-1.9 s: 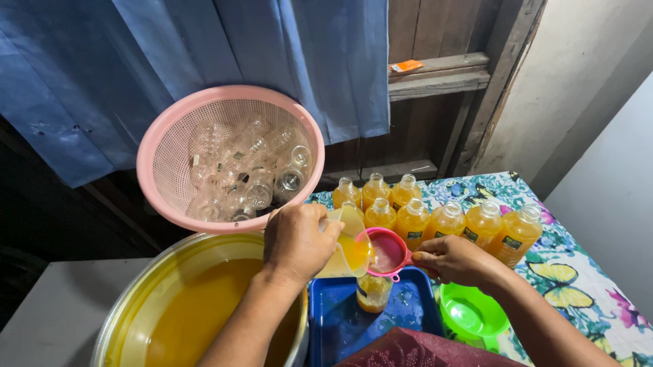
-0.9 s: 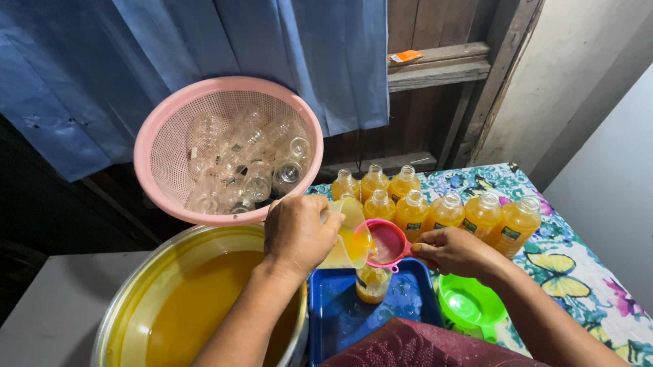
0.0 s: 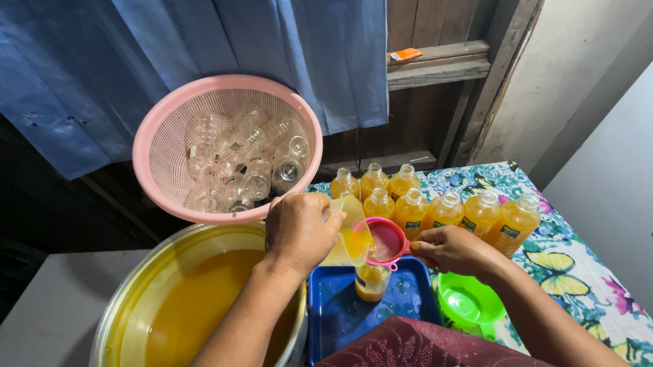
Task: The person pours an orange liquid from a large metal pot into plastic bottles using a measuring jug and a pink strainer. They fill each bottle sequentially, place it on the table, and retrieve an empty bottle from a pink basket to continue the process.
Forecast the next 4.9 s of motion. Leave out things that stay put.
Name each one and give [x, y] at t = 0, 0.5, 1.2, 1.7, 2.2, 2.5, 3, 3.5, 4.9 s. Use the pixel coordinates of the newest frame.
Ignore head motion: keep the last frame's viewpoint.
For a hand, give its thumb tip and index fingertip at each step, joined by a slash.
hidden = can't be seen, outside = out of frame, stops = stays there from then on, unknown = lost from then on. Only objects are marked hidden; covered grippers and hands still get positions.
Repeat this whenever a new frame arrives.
left hand: [341, 213]/[325, 218] [343, 213]/[328, 217] [344, 213]/[329, 216] [344, 212]/[330, 216] [345, 212]/[331, 216] [346, 212]/[332, 217] [347, 210]/[335, 216] stops

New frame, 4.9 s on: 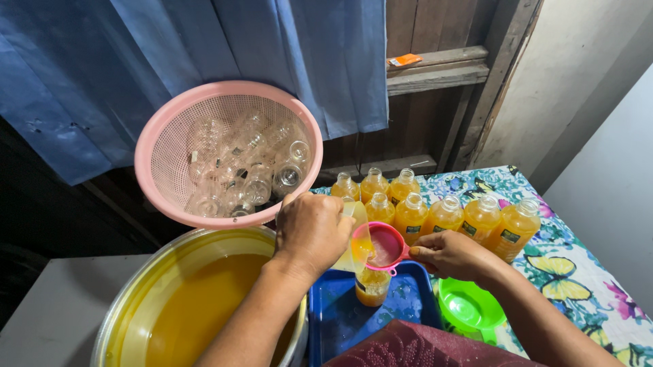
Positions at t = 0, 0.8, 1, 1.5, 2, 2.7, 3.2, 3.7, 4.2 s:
left hand: [349, 216]/[338, 222] [350, 216]/[340, 219] [353, 218]/[341, 220] [355, 219]/[342, 220] [355, 218]/[343, 220] [358, 220]/[344, 221] [357, 220]/[344, 221] [361, 220]/[347, 219] [359, 218]/[351, 217]

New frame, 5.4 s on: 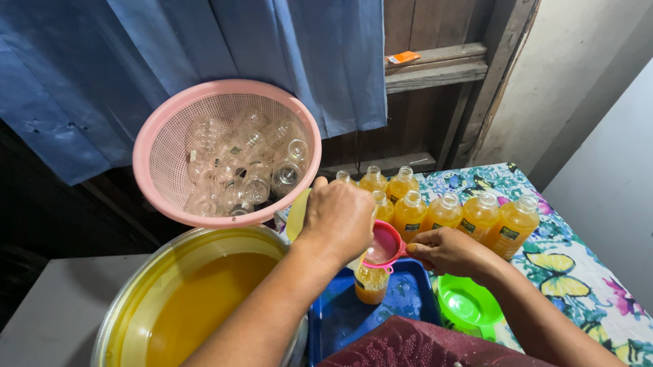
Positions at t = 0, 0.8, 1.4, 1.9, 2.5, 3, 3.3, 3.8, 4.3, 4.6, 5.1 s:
translucent measuring jug: [326, 224] [265, 241] [207, 297] [194, 329] [246, 302] [291, 246] [310, 243] [323, 241] [327, 241] [330, 240] [334, 239]
left hand: [358, 218]/[360, 219] [256, 215]/[244, 221] [211, 280]/[199, 286] [233, 311]/[229, 315] [238, 274]/[229, 289] [281, 218]/[268, 224] [304, 214]/[291, 220] [322, 213]/[310, 216] [333, 215]/[320, 210] [336, 213]/[325, 209] [340, 213]/[327, 212]
right hand: [408, 247]/[416, 262] [369, 224]/[371, 202] [291, 318]/[287, 312] [296, 315]/[292, 309] [304, 286]/[299, 279] [425, 274]/[423, 245] [422, 271]/[412, 255] stops

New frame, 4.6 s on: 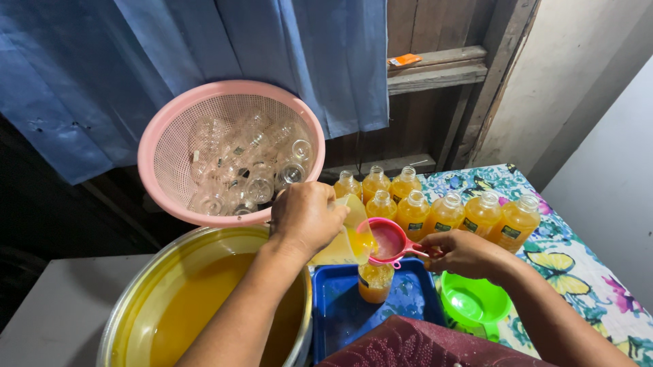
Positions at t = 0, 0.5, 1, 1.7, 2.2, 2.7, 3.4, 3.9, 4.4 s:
left hand: [345, 207]/[333, 203] [349, 207]/[336, 206] [352, 206]/[339, 204] [352, 206]/[341, 205] [356, 207]/[345, 207] stops

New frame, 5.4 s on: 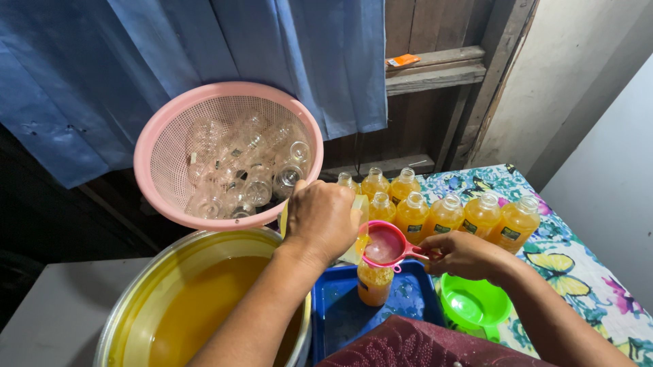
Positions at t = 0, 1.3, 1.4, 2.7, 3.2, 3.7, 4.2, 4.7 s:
translucent measuring jug: [345, 229] [317, 230] [319, 230] [334, 237] [346, 227] [369, 205] [370, 198] [367, 198]
pink strainer with funnel: [382, 245] [408, 233] [420, 251] [397, 304] stops
labelled plastic bottle of orange liquid: [374, 284] [374, 284] [374, 284] [376, 284] [400, 242] [471, 144] [445, 185] [440, 190]
left hand: [356, 211]/[345, 212] [296, 201]/[290, 219] [296, 203]/[291, 222] [307, 209]/[306, 224] [318, 200]/[315, 217] [344, 181]/[340, 200] stops
right hand: [426, 271]/[414, 254] [423, 229]/[415, 224] [433, 243]/[424, 239] [372, 273]/[371, 248] [405, 214]/[407, 196] [475, 115]/[486, 99] [439, 174]/[449, 161] [436, 184]/[445, 170]

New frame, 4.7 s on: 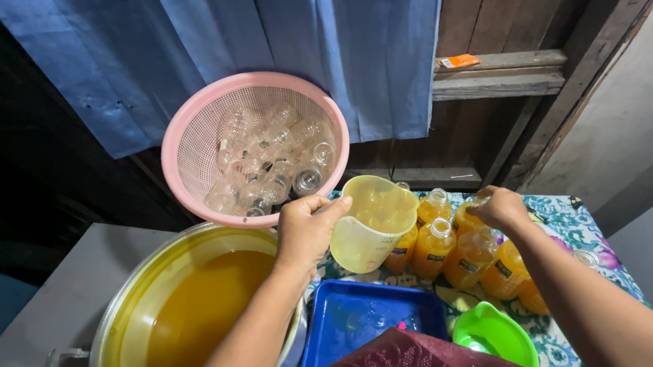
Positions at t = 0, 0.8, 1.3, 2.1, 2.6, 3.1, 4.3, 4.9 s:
translucent measuring jug: [372, 223] [261, 237] [213, 226] [218, 223] [254, 221] [266, 228] [267, 244] [291, 239]
pink strainer with funnel: [402, 326] [402, 326] [402, 326] [402, 326] [402, 326] [402, 326] [400, 344] [419, 336]
empty clear plastic bottle: hidden hidden hidden [325, 159] [357, 154] [401, 192] [370, 299] [370, 299]
left hand: [348, 199]/[345, 215] [230, 220]/[230, 239] [180, 212]/[187, 224] [186, 209]/[190, 224] [223, 203]/[224, 221] [234, 209]/[235, 224] [238, 222]/[238, 240] [262, 215]/[262, 232]
right hand: [466, 209]/[480, 194] [322, 211]/[329, 199] [293, 193]/[301, 159] [325, 144]/[343, 135] [392, 172]/[346, 170] [380, 217]/[379, 201] [401, 357]/[408, 306] [426, 329]/[427, 330]

